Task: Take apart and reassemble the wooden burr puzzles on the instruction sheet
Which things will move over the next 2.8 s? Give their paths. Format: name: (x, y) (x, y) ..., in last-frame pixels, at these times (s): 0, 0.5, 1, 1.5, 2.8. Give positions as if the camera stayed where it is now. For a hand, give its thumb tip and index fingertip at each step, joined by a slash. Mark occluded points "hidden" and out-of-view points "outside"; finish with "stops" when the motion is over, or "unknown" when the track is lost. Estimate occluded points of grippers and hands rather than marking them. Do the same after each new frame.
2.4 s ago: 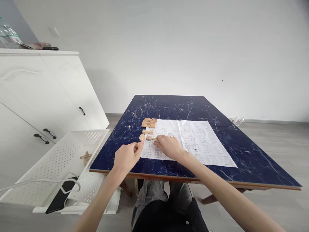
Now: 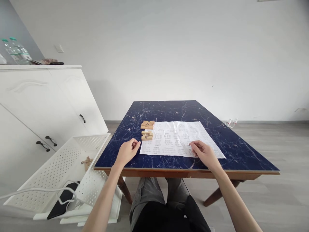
left hand: (140, 143)/(138, 147) (140, 141)/(138, 137) (155, 139)/(156, 135) (153, 137)/(154, 136) (150, 136)/(149, 131)

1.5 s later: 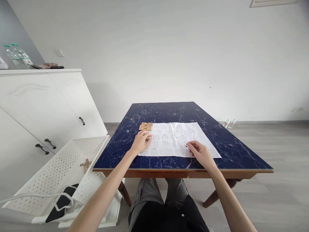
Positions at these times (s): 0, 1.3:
left hand: (151, 138)/(152, 137) (148, 138)/(148, 132)

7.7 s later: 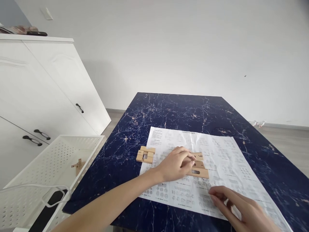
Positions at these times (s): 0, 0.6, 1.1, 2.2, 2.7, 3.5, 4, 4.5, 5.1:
slotted wooden piece marked 3: (195, 156) (192, 151) (188, 147) (189, 145) (187, 144) (188, 144) (187, 146) (190, 144) (190, 145)
slotted wooden piece marked 2: (197, 173) (194, 172) (191, 174) (197, 143) (198, 143) (198, 145) (198, 145) (203, 142) (202, 142)
left hand: (195, 164)/(198, 164) (184, 150)/(193, 152) (183, 146)/(186, 145) (185, 144)/(185, 143) (185, 143)/(186, 145) (185, 145)/(188, 147) (187, 146)/(187, 146) (189, 146)/(190, 156) (190, 147)/(190, 156)
right hand: (212, 198)/(209, 194) (198, 173)/(193, 165) (190, 174)/(189, 174) (200, 141)/(189, 139) (193, 150)/(194, 133) (193, 151)/(196, 133) (193, 150)/(193, 134) (202, 144)/(200, 131) (201, 144)/(196, 133)

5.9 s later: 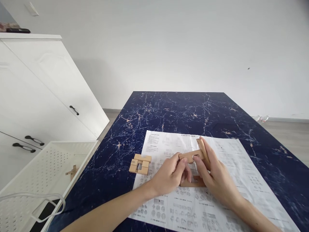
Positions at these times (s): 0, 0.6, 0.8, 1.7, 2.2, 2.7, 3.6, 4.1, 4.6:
slotted wooden piece marked 3: (191, 156) (190, 154) (191, 155) (186, 147) (185, 148) (186, 148) (186, 149) (189, 150) (189, 153)
slotted wooden piece marked 2: (203, 152) (201, 150) (202, 150) (198, 145) (196, 144) (197, 144) (197, 145) (204, 149) (205, 152)
left hand: (190, 159)/(190, 169) (190, 158)/(192, 167) (190, 158)/(192, 167) (185, 150)/(186, 161) (184, 151)/(186, 161) (185, 152)/(191, 160) (186, 154)/(192, 161) (189, 155)/(192, 161) (190, 158)/(192, 165)
right hand: (196, 157)/(199, 137) (196, 158)/(197, 138) (197, 158)/(198, 138) (201, 157)/(201, 138) (200, 155)/(199, 161) (201, 155)/(201, 160) (202, 157)/(201, 161) (213, 153)/(202, 156) (211, 154)/(202, 155)

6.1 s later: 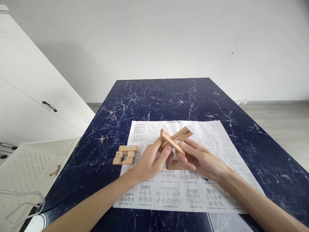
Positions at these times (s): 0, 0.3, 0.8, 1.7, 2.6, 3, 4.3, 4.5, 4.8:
slotted wooden piece marked 3: (178, 137) (178, 138) (175, 134) (160, 126) (168, 128) (169, 128) (172, 131) (171, 135) (171, 135)
slotted wooden piece marked 2: (173, 142) (172, 142) (171, 139) (158, 129) (163, 133) (162, 132) (168, 137) stops
slotted wooden piece marked 1: (180, 166) (180, 166) (180, 166) (179, 154) (181, 136) (177, 140) (177, 140) (179, 141) (180, 142)
left hand: (173, 146)/(175, 149) (172, 146)/(174, 152) (170, 142)/(173, 149) (159, 132)/(159, 144) (166, 135)/(169, 145) (169, 138)/(171, 146) (170, 142)/(170, 156) stops
right hand: (179, 143)/(177, 150) (179, 142)/(175, 148) (178, 139)/(173, 147) (171, 157)/(177, 162) (187, 133)/(186, 144) (184, 137)/(179, 145) (184, 140)/(182, 151) (186, 140)/(180, 150) (186, 141)/(179, 150)

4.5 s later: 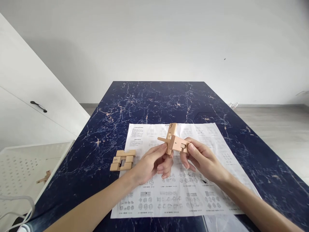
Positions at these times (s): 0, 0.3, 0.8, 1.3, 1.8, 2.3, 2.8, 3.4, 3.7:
slotted wooden piece marked 3: (171, 139) (171, 139) (175, 140) (177, 142) (180, 147) (184, 131) (214, 122) (219, 121) (219, 121)
slotted wooden piece marked 2: (167, 141) (167, 141) (173, 147) (176, 148) (179, 149) (184, 130) (214, 122) (219, 121) (219, 121)
slotted wooden piece marked 1: (180, 144) (180, 145) (179, 150) (179, 149) (181, 150) (183, 130) (213, 122) (219, 121) (219, 121)
left hand: (170, 145)/(171, 160) (171, 145)/(172, 159) (174, 153)/(175, 166) (177, 154)/(182, 169) (182, 162)/(190, 172) (179, 151)/(182, 164) (180, 152)/(181, 166) (188, 173)/(184, 178) (146, 176)/(146, 167)
right hand: (187, 144)/(180, 154) (186, 145)/(180, 154) (185, 147)/(180, 157) (183, 146)/(179, 155) (184, 144)/(182, 154) (193, 128)/(190, 137) (222, 116)/(224, 123) (190, 140)/(199, 147) (181, 147)/(190, 152)

